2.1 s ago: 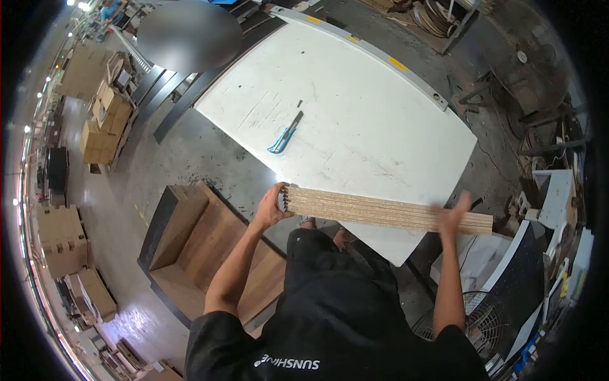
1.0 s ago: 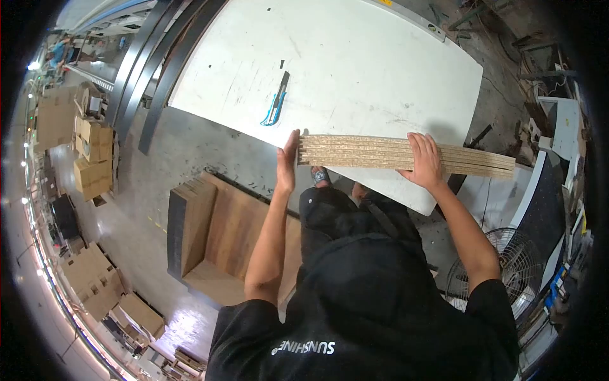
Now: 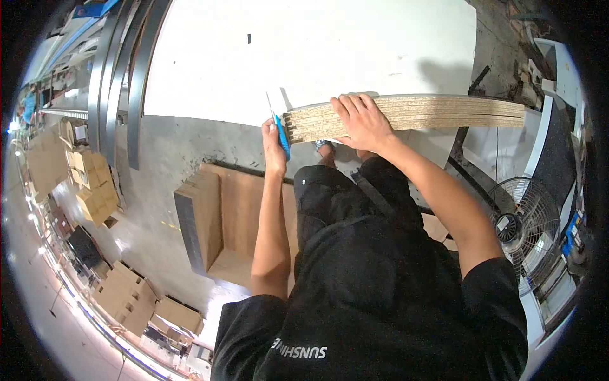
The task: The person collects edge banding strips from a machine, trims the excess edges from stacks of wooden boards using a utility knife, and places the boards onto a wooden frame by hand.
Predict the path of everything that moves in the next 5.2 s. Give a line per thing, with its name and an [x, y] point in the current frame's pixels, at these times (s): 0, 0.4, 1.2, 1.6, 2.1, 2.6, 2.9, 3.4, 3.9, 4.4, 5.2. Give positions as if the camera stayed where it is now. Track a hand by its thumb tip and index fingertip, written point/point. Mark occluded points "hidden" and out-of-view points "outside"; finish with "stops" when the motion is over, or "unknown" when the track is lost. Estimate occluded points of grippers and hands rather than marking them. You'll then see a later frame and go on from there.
stack of black-faced chipboard strips: [407, 111] [405, 112] [408, 112] [404, 114] [402, 113] [401, 113] [397, 114] [397, 115] [388, 118] [405, 119] [427, 115]
blue utility knife: [279, 129] [279, 117] [277, 116] [295, 164] [288, 156] [281, 138] [281, 126] [278, 125] [264, 95] [234, 88] [234, 88]
left hand: [271, 125]/[279, 121] [276, 120]/[283, 119] [279, 123]/[272, 113] [298, 175]/[286, 156] [291, 163]/[287, 143] [286, 148]/[282, 128] [283, 133]/[280, 114] [281, 136]/[279, 117] [266, 110]/[262, 95] [304, 149]/[283, 108] [317, 150]/[283, 115]

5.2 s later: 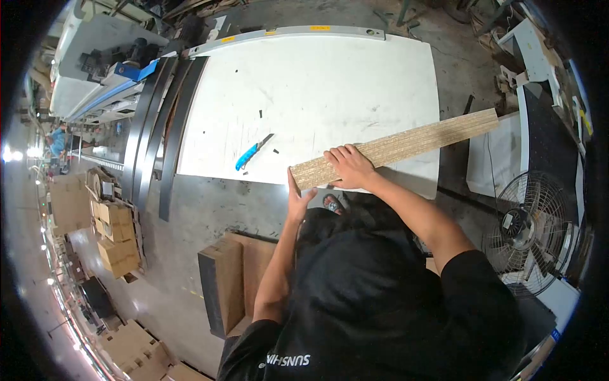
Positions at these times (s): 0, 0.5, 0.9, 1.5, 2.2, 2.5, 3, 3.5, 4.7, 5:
stack of black-faced chipboard strips: [398, 146] [408, 145] [415, 142] [383, 183] [289, 303] [259, 306] [237, 288] [246, 260] [255, 248] [251, 258]
left hand: [316, 191]/[289, 168] [308, 193]/[293, 162] [308, 176]/[299, 161] [308, 258]/[292, 231] [307, 363]/[299, 355] [295, 368]/[289, 362] [254, 346]/[254, 344] [246, 300]/[250, 300] [251, 283]/[252, 281] [242, 277]/[247, 274]
right hand: [332, 184]/[327, 152] [388, 143]/[401, 124] [485, 134]/[466, 119] [475, 119]/[461, 119] [272, 225]/[266, 224] [228, 247]/[230, 249] [222, 225]/[227, 228] [241, 212]/[247, 213] [242, 195]/[252, 194] [245, 202]/[252, 201]

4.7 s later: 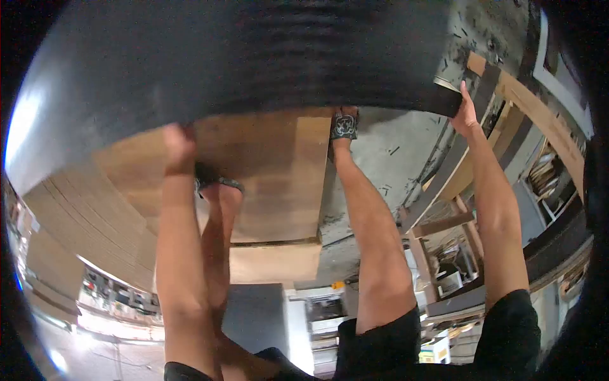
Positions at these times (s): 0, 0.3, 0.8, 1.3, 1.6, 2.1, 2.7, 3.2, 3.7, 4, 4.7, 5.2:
stack of black-faced chipboard strips: [314, 101] [269, 79] [202, 78] [188, 68] [196, 70] [200, 72] [232, 77] [204, 76] [176, 75] [174, 71] [169, 63] [156, 58]
left hand: [168, 109]/[171, 100] [177, 88]/[187, 85] [119, 108]/[131, 104] [107, 109]/[119, 103] [97, 117]/[110, 104] [98, 126]/[118, 116] [126, 113]/[151, 99] [122, 117]/[147, 102] [116, 115]/[124, 104] [103, 119]/[111, 107] [90, 125]/[98, 117] [105, 128]/[102, 127]
right hand: [463, 82]/[444, 84] [449, 87]/[437, 87] [350, 76]/[364, 70] [319, 59]/[328, 52] [312, 61]/[319, 55] [295, 56]/[303, 48] [329, 72]/[298, 77] [344, 68]/[309, 60] [334, 51]/[332, 51] [335, 48]/[336, 45] [333, 41]/[334, 39] [321, 42]/[332, 39]

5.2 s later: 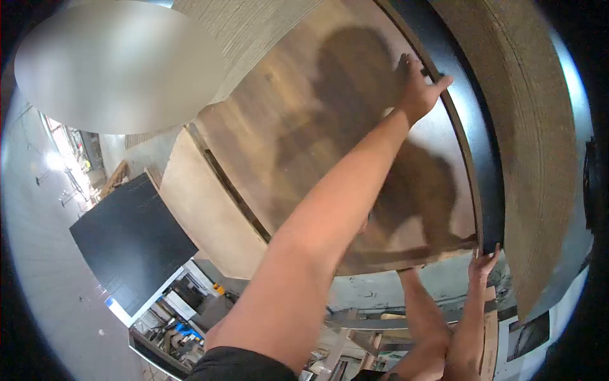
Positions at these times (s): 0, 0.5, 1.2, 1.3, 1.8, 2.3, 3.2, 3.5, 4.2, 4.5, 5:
left hand: [447, 80]/[424, 53] [302, 264]/[293, 252] [259, 340]/[260, 336] outside/[316, 372] unknown
right hand: [500, 246]/[495, 241] [458, 299]/[454, 300] outside outside outside outside unknown

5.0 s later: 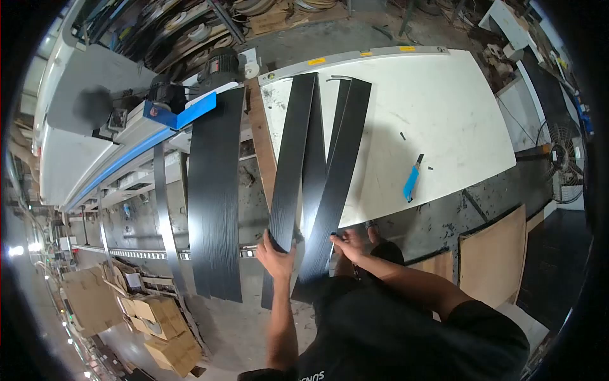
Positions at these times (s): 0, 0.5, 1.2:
narrow black board: [289, 176] [308, 179] [302, 247]
narrow black board: [341, 181] [425, 144] [425, 144]
narrow black board: [332, 152] [361, 137] [361, 137]
left hand: [292, 247]/[265, 232] [313, 303]/[279, 296] [336, 322]/[306, 323]
right hand: [329, 241]/[338, 235] [360, 124]/[359, 100] [366, 229]/[348, 175]

